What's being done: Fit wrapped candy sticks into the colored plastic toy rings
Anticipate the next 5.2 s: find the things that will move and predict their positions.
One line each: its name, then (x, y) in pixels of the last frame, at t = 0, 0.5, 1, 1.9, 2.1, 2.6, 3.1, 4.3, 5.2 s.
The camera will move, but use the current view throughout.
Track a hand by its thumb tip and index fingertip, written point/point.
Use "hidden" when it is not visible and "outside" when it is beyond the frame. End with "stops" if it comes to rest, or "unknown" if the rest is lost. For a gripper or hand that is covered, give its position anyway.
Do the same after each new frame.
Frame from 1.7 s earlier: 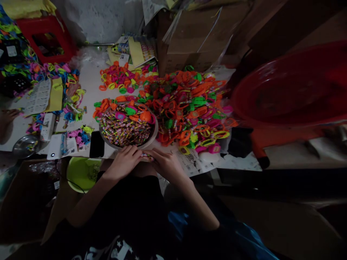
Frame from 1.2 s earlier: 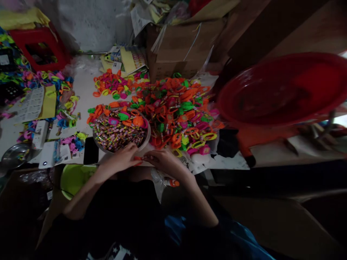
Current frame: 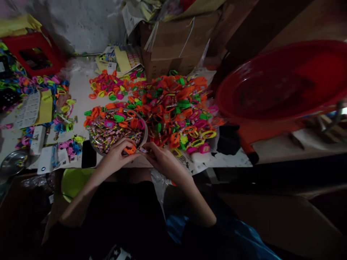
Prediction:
orange plastic toy ring: (130, 150) (126, 158) (124, 160) (128, 166) (128, 167) (127, 165) (126, 173) hidden hidden
orange plastic toy ring: (134, 123) (134, 123) (134, 123) (134, 123) (134, 123) (134, 123) (134, 123) (134, 123) (134, 148)
wrapped candy stick: (143, 150) (137, 159) (135, 160) (132, 163) (142, 159) (139, 166) (137, 171) hidden hidden
left hand: (138, 154)/(133, 151) (132, 163)/(129, 158) (130, 165)/(128, 159) (142, 183)/(143, 178) (134, 171)/(134, 163) (131, 169)/(131, 162) (134, 174)/(131, 169) (129, 128)/(128, 123) (140, 151)/(137, 146)
right hand: (145, 154)/(140, 148) (138, 162)/(132, 154) (138, 163)/(129, 155) (135, 166)/(128, 160) (143, 164)/(136, 157) (140, 170)/(132, 162) (138, 176)/(131, 170) (202, 118)/(195, 114) (144, 150)/(144, 145)

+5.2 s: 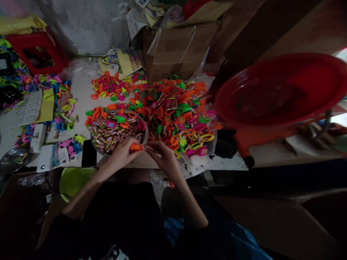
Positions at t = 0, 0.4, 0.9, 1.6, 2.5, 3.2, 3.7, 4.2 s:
orange plastic toy ring: (136, 147) (130, 154) (128, 157) hidden hidden hidden hidden hidden
wrapped candy stick: (146, 148) (141, 153) (136, 156) hidden hidden hidden hidden hidden
left hand: (142, 151)/(139, 146) (136, 156)/(133, 152) (132, 158)/(130, 155) (129, 167)/(130, 165) (123, 170)/(123, 167) (120, 166)/(121, 167) stops
right hand: (146, 150)/(146, 145) (142, 156)/(138, 150) (138, 160)/(131, 153) (134, 170)/(131, 170) (167, 142)/(164, 140) (128, 148)/(134, 142) (133, 143)/(135, 138) (136, 133)/(133, 132)

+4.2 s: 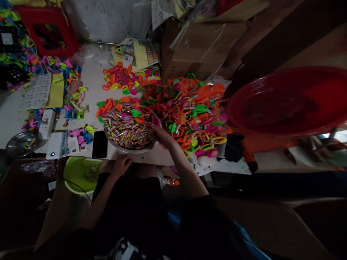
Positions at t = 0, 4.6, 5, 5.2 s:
left hand: (131, 160)/(132, 161) (137, 163)/(139, 161) (137, 158)/(139, 156) (136, 143)/(138, 136)
right hand: (152, 128)/(147, 126) (139, 131)/(139, 135) unknown

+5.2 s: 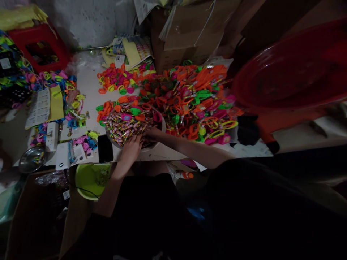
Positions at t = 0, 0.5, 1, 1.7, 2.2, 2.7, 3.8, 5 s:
bunch of wrapped candy sticks: hidden (149, 135) (151, 135) (169, 126) (176, 127) (180, 132) (175, 137) hidden
left hand: (140, 143)/(141, 136) (140, 138)/(142, 135) (145, 134)/(144, 132) (149, 133)/(145, 132) (154, 126)/(154, 124) (154, 125)/(155, 122) (149, 133)/(149, 133) (153, 145)/(154, 124)

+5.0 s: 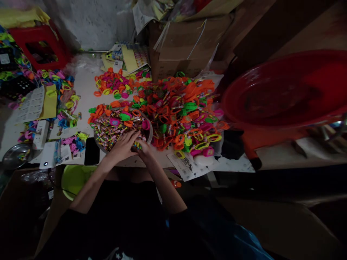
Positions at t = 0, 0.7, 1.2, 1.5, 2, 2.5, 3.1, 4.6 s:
pink plastic toy ring: (115, 122) (115, 122) (115, 122) (119, 126) (129, 135) (128, 141) (124, 144) (126, 150)
bunch of wrapped candy sticks: hidden (136, 150) (138, 149) (140, 145) (150, 138) (147, 142) (141, 144) (143, 157)
left hand: (137, 152)/(139, 132) (136, 151)/(142, 140) (132, 139)/(131, 124) (114, 125)/(113, 120) (132, 139)/(130, 129) (136, 144)/(132, 135) (130, 146)/(123, 136) (131, 153)/(128, 147)

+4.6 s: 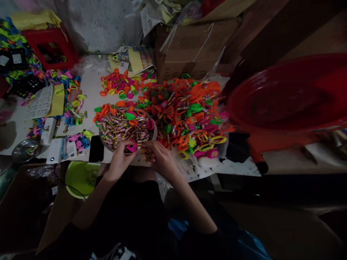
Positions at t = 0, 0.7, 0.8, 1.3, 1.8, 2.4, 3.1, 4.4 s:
pink plastic toy ring: (131, 147) (134, 153) (134, 153) (136, 153) (136, 153) hidden hidden hidden
orange plastic toy ring: (133, 123) (133, 123) (133, 123) (133, 123) (133, 123) (133, 123) (142, 133) (141, 150)
bunch of wrapped candy sticks: (148, 154) (146, 160) (146, 160) (149, 157) (148, 157) (206, 126) (162, 140) (153, 152)
left hand: (136, 150)/(134, 144) (136, 155)/(135, 153) (136, 155)/(135, 153) (139, 155)/(137, 154) (139, 154)/(136, 154) (133, 131)/(132, 126) (143, 134)/(141, 132) (142, 151)/(144, 145)
right hand: (151, 155)/(139, 148) (147, 159)/(136, 154) (148, 159)/(137, 154) (151, 157)/(142, 152) (149, 157)/(141, 152) (191, 126)/(191, 120) (154, 143)/(158, 138) (152, 156)/(149, 149)

